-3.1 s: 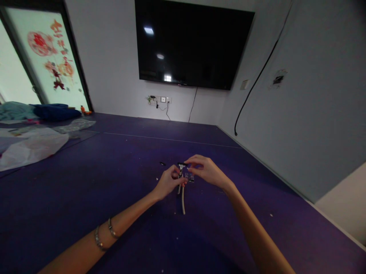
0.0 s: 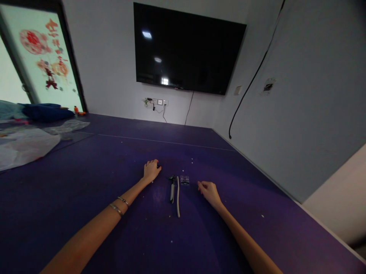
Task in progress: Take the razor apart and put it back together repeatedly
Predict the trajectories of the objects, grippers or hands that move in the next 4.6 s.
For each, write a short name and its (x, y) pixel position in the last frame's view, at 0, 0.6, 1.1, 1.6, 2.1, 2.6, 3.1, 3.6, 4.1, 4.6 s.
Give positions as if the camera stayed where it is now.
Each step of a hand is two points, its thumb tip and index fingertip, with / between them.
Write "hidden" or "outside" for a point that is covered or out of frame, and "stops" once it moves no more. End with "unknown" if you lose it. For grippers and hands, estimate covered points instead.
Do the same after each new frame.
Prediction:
small black razor cartridge: (158, 166) (173, 174) (179, 175) (178, 175) (177, 176) (183, 177) (184, 179) stops
left hand: (160, 167)/(159, 163) (178, 177)/(179, 168) (181, 180)/(184, 170) (178, 178)/(182, 173) (177, 178)/(180, 175) (182, 184)/(185, 173) (183, 183)/(185, 180) (183, 183)/(185, 181) stops
right hand: (198, 182)/(199, 191) (198, 181)/(198, 189) (183, 176)/(183, 176) (185, 175)/(183, 175) (184, 177)/(183, 177) (190, 176)/(189, 176) (189, 178)/(186, 178) (188, 179)/(185, 179) (188, 179)/(186, 179) (193, 175)/(191, 176)

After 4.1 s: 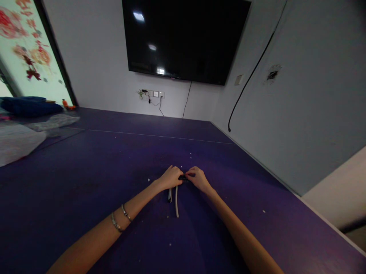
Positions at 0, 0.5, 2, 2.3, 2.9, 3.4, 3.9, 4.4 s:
grey and black razor: (170, 193) (170, 193) (171, 185) (172, 179) (201, 178) (230, 184) stops
long curved cream handle: (176, 197) (176, 197) (176, 197) (176, 197) (176, 197) (177, 194) (177, 192) (201, 185)
left hand: (181, 181)/(183, 180) (182, 182)/(184, 180) (173, 187)/(169, 186) (174, 181)/(170, 184) (187, 184)/(183, 186) (180, 193)/(174, 196) (177, 191)/(173, 195) (201, 186)/(196, 187)
right hand: (187, 175)/(185, 175) (192, 171)/(189, 171) (193, 169)/(191, 168) (188, 168)/(187, 166) (200, 174)/(199, 175) (230, 183)/(228, 183) (230, 181)/(228, 182) (198, 175)/(198, 171)

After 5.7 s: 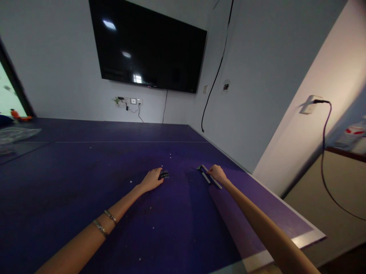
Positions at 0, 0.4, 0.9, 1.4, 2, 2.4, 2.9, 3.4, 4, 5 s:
clear razor cartridge tray: (165, 175) (169, 174) (185, 177) (217, 167) (216, 174) stops
left hand: (163, 178)/(163, 170) (167, 178)/(168, 169) (184, 184)/(185, 170) (160, 174)/(158, 168) (158, 177)/(157, 171) (158, 177)/(157, 172) (159, 176)/(157, 171) (137, 173)/(137, 170) (126, 179)/(125, 174) (124, 179)/(124, 173)
right hand: (208, 172)/(209, 174) (203, 168)/(203, 166) (188, 187)/(184, 174) (219, 173)/(215, 164) (220, 178)/(214, 170) (220, 179)/(213, 171) (211, 168)/(209, 162) (181, 172)/(179, 169) (176, 177)/(177, 172) (193, 170)/(190, 166)

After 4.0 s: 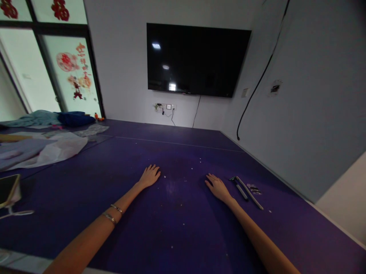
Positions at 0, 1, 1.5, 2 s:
right hand: (206, 182)/(206, 176) (225, 178)/(221, 173) (242, 190)/(241, 190) (243, 193)/(240, 193)

